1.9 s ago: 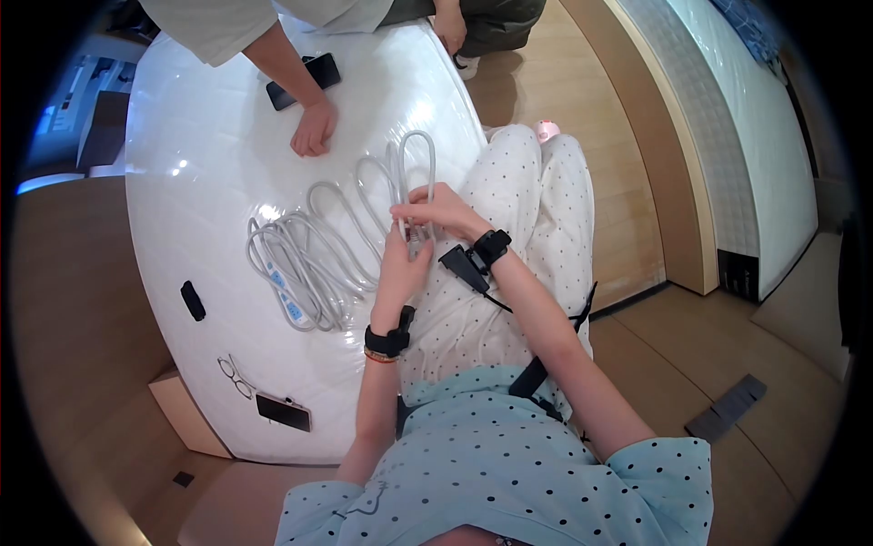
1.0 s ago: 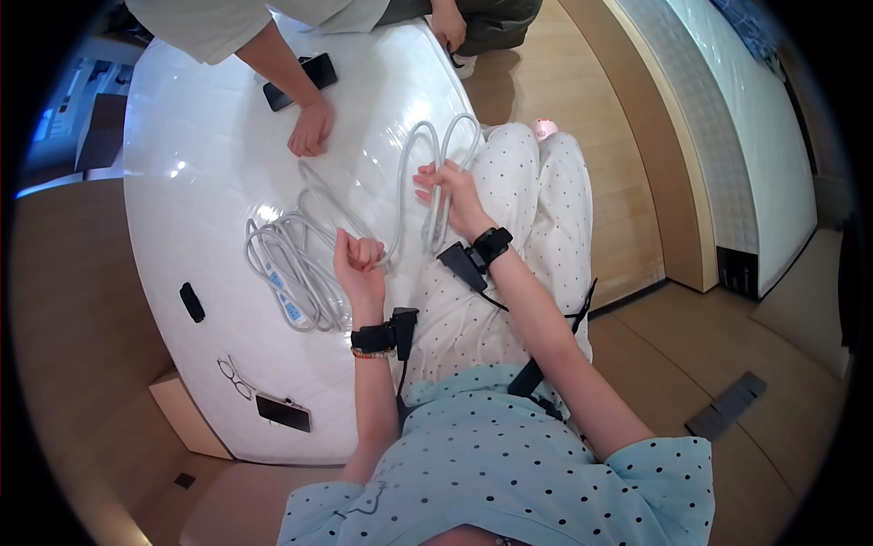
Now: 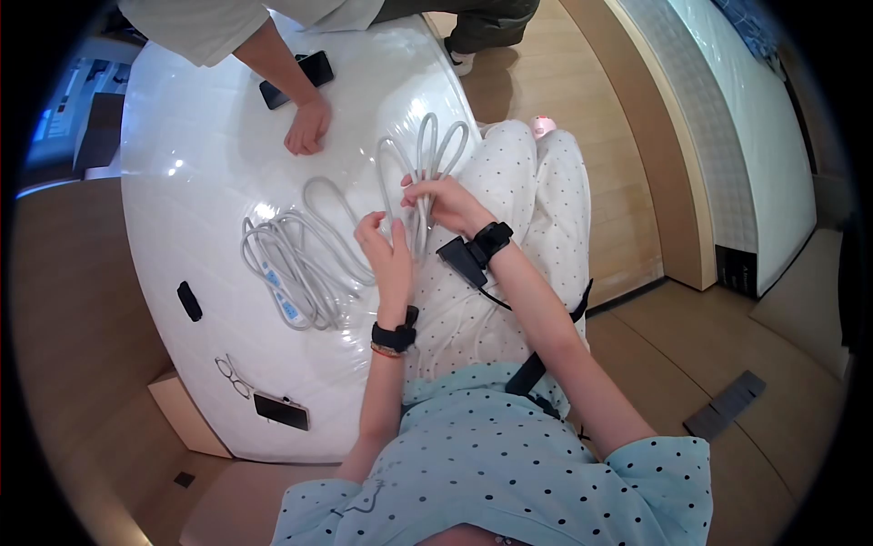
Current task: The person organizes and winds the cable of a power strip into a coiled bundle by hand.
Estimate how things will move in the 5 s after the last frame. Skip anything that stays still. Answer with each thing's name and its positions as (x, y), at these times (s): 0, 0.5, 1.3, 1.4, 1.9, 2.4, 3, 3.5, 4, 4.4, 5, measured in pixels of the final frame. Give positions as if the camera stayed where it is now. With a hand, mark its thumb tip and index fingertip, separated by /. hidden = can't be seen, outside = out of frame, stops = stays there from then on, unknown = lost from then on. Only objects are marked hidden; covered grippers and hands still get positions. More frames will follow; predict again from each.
left hand: (401, 225)/(377, 211) (398, 225)/(392, 203) (351, 225)/(359, 223) (355, 224)/(366, 221) (364, 224)/(375, 217) (348, 241)/(338, 231) (396, 237)/(389, 217) (316, 236)/(303, 231) (364, 221)/(364, 210) (409, 218)/(406, 193) (367, 237)/(351, 232)
right hand: (411, 192)/(405, 188) (411, 203)/(389, 197) (417, 175)/(420, 188) (408, 179)/(402, 190) (405, 175)/(404, 181) (415, 172)/(414, 181) (396, 203)/(385, 202) (431, 173)/(431, 166) (425, 179)/(416, 173) (399, 193)/(393, 189) (401, 181)/(402, 188)

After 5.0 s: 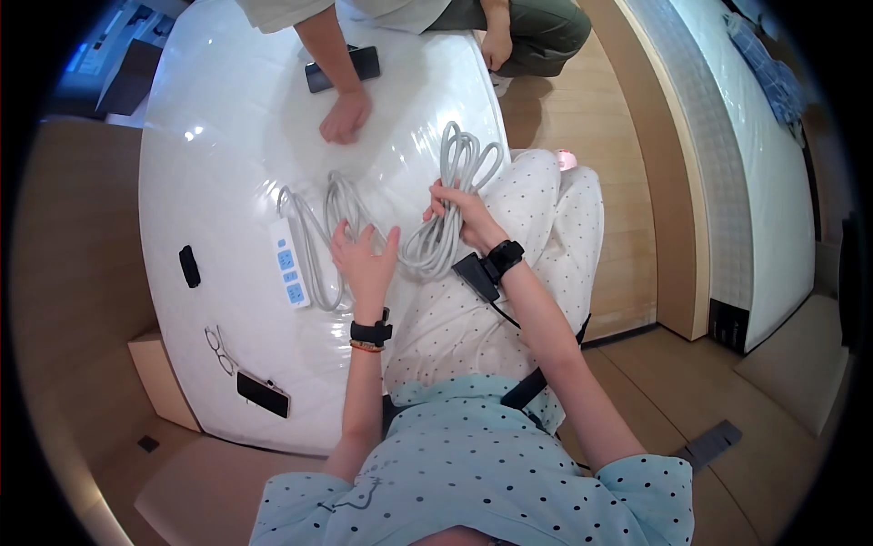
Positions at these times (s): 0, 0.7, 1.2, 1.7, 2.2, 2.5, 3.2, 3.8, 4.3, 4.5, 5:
left hand: (389, 235)/(374, 227) (411, 235)/(394, 215) (376, 232)/(365, 217) (317, 225)/(317, 224) (382, 232)/(373, 223) (312, 231)/(304, 229) (394, 213)/(391, 213) (404, 225)/(407, 220) (385, 217)/(385, 210) (419, 220)/(417, 207) (395, 229)/(393, 216)
right hand: (435, 188)/(434, 195) (430, 202)/(422, 204) (443, 200)/(432, 202) (455, 187)/(451, 190) (459, 185)/(452, 179) (468, 189)/(466, 181) (449, 190)/(438, 186) (447, 196)/(430, 183) (447, 196)/(431, 185) (429, 207)/(418, 195) (444, 186)/(437, 188)

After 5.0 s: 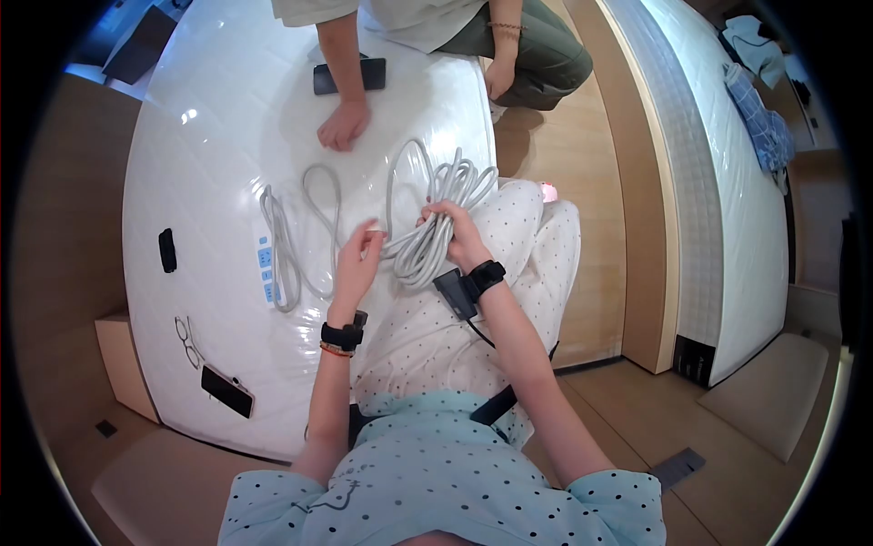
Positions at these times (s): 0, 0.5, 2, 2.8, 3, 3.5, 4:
left hand: (381, 240)/(381, 228) (377, 221)/(383, 219) (392, 230)/(398, 220) (349, 232)/(328, 221) (369, 241)/(363, 232) (404, 241)/(412, 220) (357, 225)/(358, 215)

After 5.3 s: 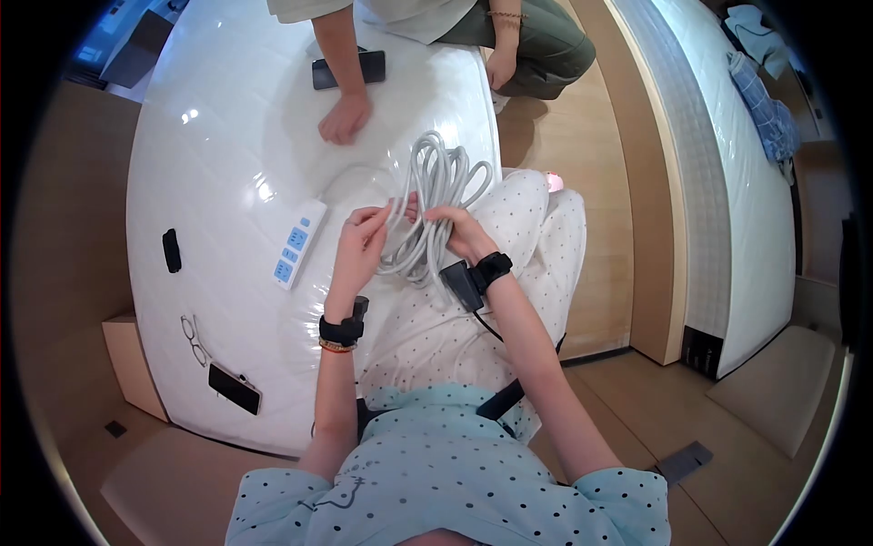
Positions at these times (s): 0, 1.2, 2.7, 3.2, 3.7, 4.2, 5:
white power strip with long grey cable: (428, 229) (408, 215) (395, 219) (406, 241) (429, 221) (442, 232) (435, 230)
left hand: (383, 229)/(390, 205) (384, 228)/(367, 224) (401, 225)/(383, 210) (362, 221)/(371, 203) (418, 229)/(419, 211) (424, 245)/(419, 239) (396, 225)/(383, 208)
right hand: (426, 212)/(407, 201) (396, 222)/(396, 205) (443, 199)/(432, 187) (426, 198)/(419, 191) (416, 209)/(413, 209) (444, 208)/(443, 213) (432, 216)/(410, 198)

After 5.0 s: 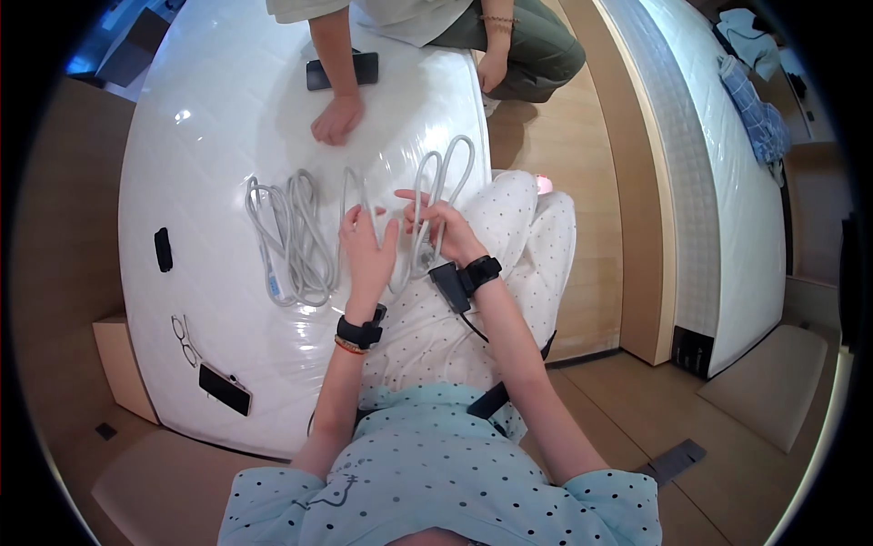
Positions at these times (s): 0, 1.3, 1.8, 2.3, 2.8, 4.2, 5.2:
left hand: (387, 225)/(374, 208) (356, 236)/(337, 212) (389, 241)/(384, 242) (387, 217)/(375, 199) (362, 265)/(345, 230) (358, 242)/(342, 230) (351, 249)/(347, 241)
right hand: (423, 215)/(401, 198) (416, 207)/(413, 202) (414, 208)/(400, 203) (400, 219)/(399, 226) (447, 192)/(441, 201) (411, 197)/(409, 210) (408, 202)/(406, 214)

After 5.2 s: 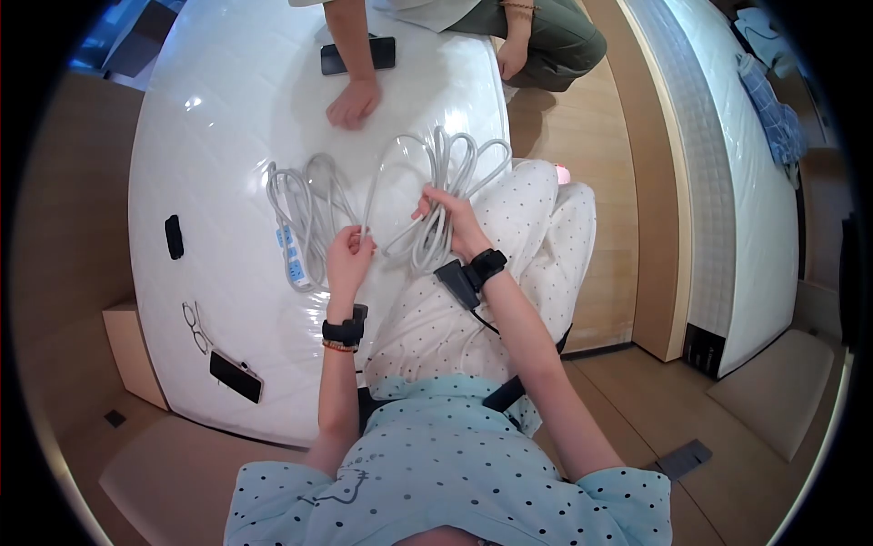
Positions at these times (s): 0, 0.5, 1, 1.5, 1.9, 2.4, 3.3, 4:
left hand: (367, 237)/(364, 229) (410, 229)/(406, 204) (383, 214)/(374, 194) (395, 223)/(384, 214) (375, 265)/(355, 256) (353, 226)/(335, 225) (387, 232)/(381, 237) (394, 224)/(395, 227)
right hand: (428, 190)/(425, 202) (421, 198)/(420, 198) (421, 200)/(419, 205) (417, 204)/(408, 203) (443, 194)/(434, 192) (444, 194)/(439, 186) (419, 200)/(413, 199) (444, 197)/(443, 189)

